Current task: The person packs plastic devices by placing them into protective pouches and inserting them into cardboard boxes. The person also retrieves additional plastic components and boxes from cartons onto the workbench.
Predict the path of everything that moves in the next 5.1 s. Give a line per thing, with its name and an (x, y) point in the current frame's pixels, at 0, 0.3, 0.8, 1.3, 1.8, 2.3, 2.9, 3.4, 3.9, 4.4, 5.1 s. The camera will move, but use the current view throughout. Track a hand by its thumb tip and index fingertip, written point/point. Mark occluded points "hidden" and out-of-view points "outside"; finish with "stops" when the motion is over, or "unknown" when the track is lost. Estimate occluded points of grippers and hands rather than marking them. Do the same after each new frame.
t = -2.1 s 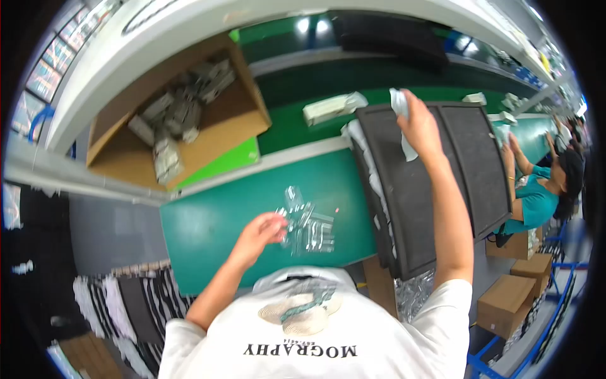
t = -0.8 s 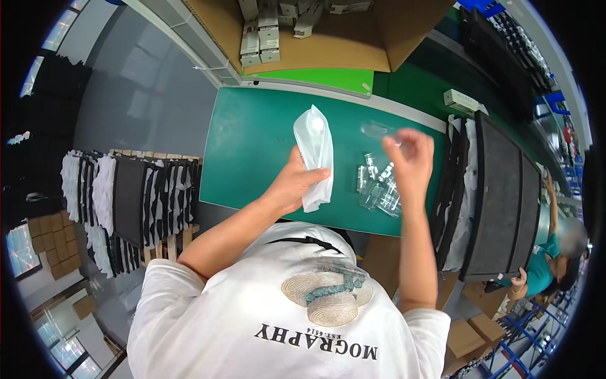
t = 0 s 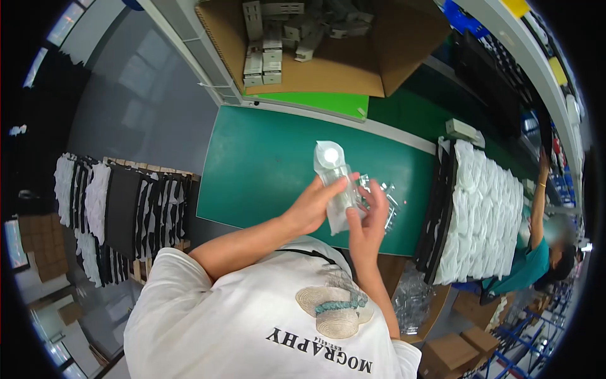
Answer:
device in white pouch: (334, 185) (344, 167) (386, 151) (407, 160) (430, 197) (436, 218) (454, 216) (449, 217) (465, 218) (436, 255) (430, 259)
clear plastic insert: (343, 189) (347, 177) (388, 166) (409, 173) (428, 214) (424, 236) (448, 226) (444, 228) (458, 231) (437, 260) (433, 263)
small white cardboard box: hidden hidden (273, 46) (335, 137) (386, 216) (407, 214) (412, 240) (413, 238) (398, 255) (400, 233) (398, 239)
left hand: (343, 180)/(347, 165) (349, 167)/(346, 157) (287, 45)/(268, 35) (329, 155)/(317, 124) (360, 219)/(370, 193) (398, 235)/(392, 197) (377, 237)/(410, 221) (380, 243)/(411, 221) (378, 268)/(393, 237) (386, 253)/(390, 215) (382, 258)/(392, 221)
right hand: (346, 210)/(361, 184) (350, 184)/(357, 166) (391, 163)/(390, 154) (415, 175)/(415, 162) (435, 225)/(444, 200) (427, 246)/(439, 224) (457, 238)/(460, 217) (451, 235)/(452, 215) (469, 234)/(467, 215) (450, 261)/(440, 246) (443, 263)/(434, 251)

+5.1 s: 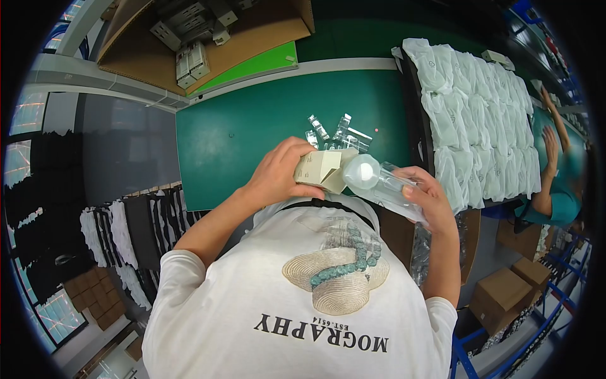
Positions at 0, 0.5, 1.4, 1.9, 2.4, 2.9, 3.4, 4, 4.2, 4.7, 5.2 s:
device in white pouch: (381, 185) (382, 181) (348, 175) (343, 63) (383, 22) (415, 24) stops
clear plastic insert: (394, 189) (398, 186) (356, 176) (334, 64) (381, 23) (400, 23) hidden hidden hidden hidden hidden
small white cardboard box: (321, 169) (319, 178) (320, 168) (303, 59) (356, 18) (388, 19) stops
device in white pouch: (420, 63) (420, 63) (420, 63) (420, 63) (420, 63) (440, 72) (370, 76) (326, 116) (328, 111) (316, 118) (324, 86)
clear plastic insert: hidden hidden hidden hidden hidden (377, 148) (335, 196) (350, 124) (337, 128) (320, 126) (328, 89)
left hand: (322, 197)/(315, 151) (315, 198)/(319, 158) (322, 191)/(327, 157) (315, 82)/(310, 55) (366, 29)/(363, 14) (427, 65)/(432, 66) (367, 49)/(380, 60) (344, 131)/(345, 114) (346, 137)/(339, 105) (319, 115)/(328, 103) (247, 52)/(244, 39)
right hand: (406, 187)/(395, 173) (407, 182)/(399, 170) (349, 184)/(354, 174) (363, 130)/(366, 115) (353, 132)/(353, 129) (380, 156)/(381, 151) (344, 203)/(350, 201) (349, 134)/(364, 113) (331, 136)/(349, 113) (321, 141)/(337, 103) (325, 93)/(331, 80)

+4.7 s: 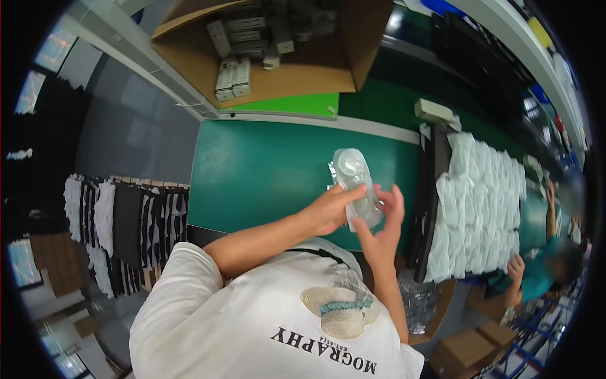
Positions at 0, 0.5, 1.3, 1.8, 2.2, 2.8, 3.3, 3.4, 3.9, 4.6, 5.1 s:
device in white pouch: (356, 186) (363, 149) (399, 152) (416, 172) (404, 216) (403, 233) (393, 228) (384, 224) (421, 100) (456, 107) (456, 107)
clear plastic insert: (363, 197) (367, 152) (404, 156) (420, 192) (412, 227) (413, 236) (396, 223) (387, 219) (418, 98) (438, 98) hidden
small white cardboard box: (281, 33) (281, 33) (330, 114) (364, 191) (354, 182) (347, 217) (363, 217) (359, 213) (399, 91) (438, 99) (438, 99)
left hand: (365, 188)/(370, 176) (302, 94)/(301, 78) (323, 132)/(318, 111) (346, 210)/(350, 175) (336, 204)/(333, 167) (322, 225)/(341, 196) (337, 224)/(361, 201) (338, 220)/(361, 197) (399, 106)/(399, 87) (461, 151)/(452, 158) (468, 145)/(461, 148)
right hand: (360, 210)/(385, 185) (366, 163)/(372, 150) (405, 166)/(411, 154) (415, 198)/(426, 174) (416, 230)/(419, 205) (413, 241)/(410, 218) (381, 232)/(381, 217) (374, 227)/(374, 212) (347, 177)/(356, 173) (353, 184)/(357, 182) (401, 243)/(404, 240)

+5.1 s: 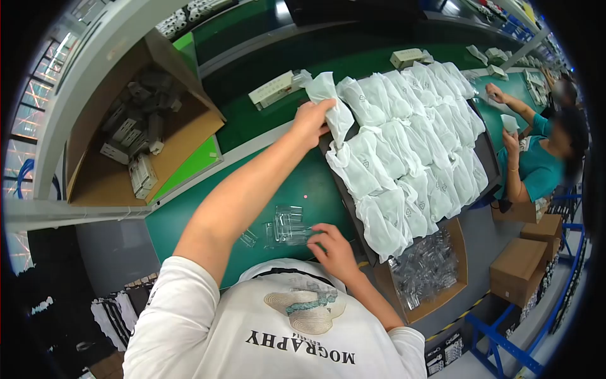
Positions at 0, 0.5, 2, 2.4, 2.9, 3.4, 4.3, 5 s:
device in white pouch: (331, 106) (261, 203) (209, 216) (236, 184) (239, 180) (210, 222) (225, 218) (210, 238)
clear plastic insert: (298, 234) (264, 242) (193, 224) (222, 186) (226, 190) (205, 252) (228, 238) (215, 261)
small white cardboard box: hidden hidden (125, 150) (142, 135) (146, 199) (212, 288) (206, 322) (183, 298)
left hand: (334, 98)/(334, 105) (274, 216)/(276, 197) (195, 234)/(209, 215) (151, 137)/(156, 124) (175, 183)/(183, 171) (235, 249)/(257, 258) (249, 315)/(235, 278) (228, 290)/(212, 260)
right hand: (312, 247)/(314, 242) (307, 232)/(304, 232) (214, 230)/(221, 210) (237, 191)/(244, 180) (238, 193)/(251, 174) (230, 250)/(226, 215) (227, 233)/(232, 212) (228, 265)/(224, 233)

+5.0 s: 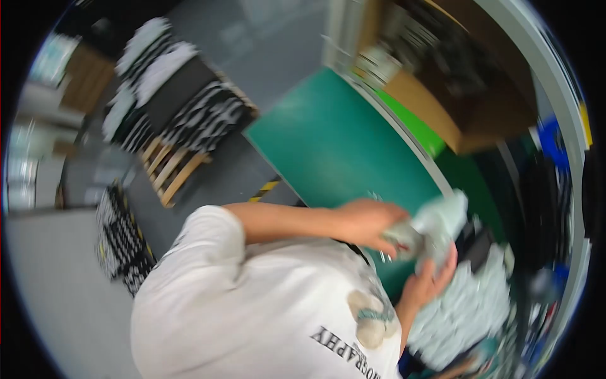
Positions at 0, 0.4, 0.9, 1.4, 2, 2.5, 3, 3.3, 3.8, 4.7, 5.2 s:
device in white pouch: (438, 227) (417, 247) (436, 259) (430, 263) (441, 243) (464, 220) (495, 199) (495, 201) (508, 225) stops
clear plastic insert: (434, 250) (411, 261) (436, 269) (428, 267) (430, 244) (449, 223) (489, 196) (492, 196) (503, 212) hidden hidden
small white cardboard box: (402, 238) (436, 229) (438, 229) (439, 240) (437, 227) (463, 207) (489, 184) (492, 185) (505, 206) stops
device in white pouch: (457, 283) (457, 283) (457, 283) (457, 283) (457, 283) (457, 283) (457, 283) (457, 283) (458, 281) (357, 231) (378, 199)
left hand: (389, 258)/(402, 223) (395, 244)/(408, 204) (392, 242)/(414, 203) (386, 241)/(412, 214) (383, 237)/(408, 217) (407, 216)/(428, 201) (467, 188)/(477, 173) (475, 186)/(485, 175) (446, 234)/(448, 230) (358, 246)/(360, 237) (378, 217)/(387, 205)
right hand: (429, 260)/(449, 244) (384, 273)/(408, 256) (446, 274)/(441, 257) (430, 271)/(429, 261) (409, 243)/(411, 236) (425, 222)/(422, 216) (450, 248)/(449, 244) (446, 270)/(450, 268) (452, 290)/(463, 294) (401, 261)/(413, 260) (410, 245)/(419, 243)

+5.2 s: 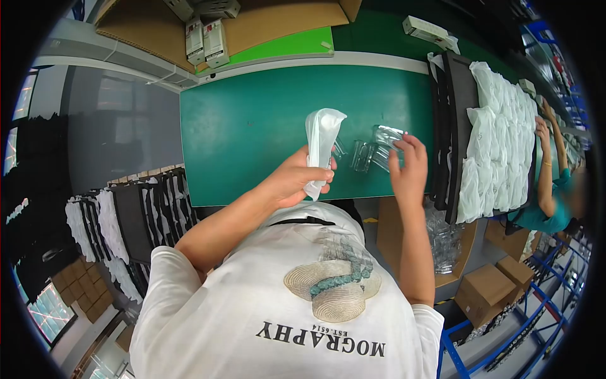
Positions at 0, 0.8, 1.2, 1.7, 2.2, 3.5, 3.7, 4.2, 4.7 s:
device in white pouch: (321, 150) (357, 133) (355, 127) (360, 94) (376, 91) (355, 200) (425, 135) (437, 143) (439, 182)
clear plastic insert: (390, 136) (371, 146) (360, 138) (369, 106) (383, 106) (376, 205) (429, 164) (434, 166) (442, 185)
small white cardboard box: (215, 43) (215, 43) (215, 43) (215, 43) (259, 47) (381, 153) (380, 166) (385, 167) (376, 155)
left hand: (333, 172)/(333, 147) (374, 187)/(371, 131) (372, 144)/(374, 125) (247, 48)/(235, 46) (258, 58)/(242, 49) (377, 190)/(371, 151) (387, 197)/(379, 154) (393, 199)/(376, 152) (383, 187)/(372, 141)
right hand: (393, 152)/(400, 142) (363, 153)/(394, 108) (384, 152)/(392, 125) (370, 101)/(369, 90) (391, 99)/(386, 87) (399, 234)/(406, 204) (459, 197)/(453, 149) (471, 189)/(457, 147) (473, 194)/(454, 171)

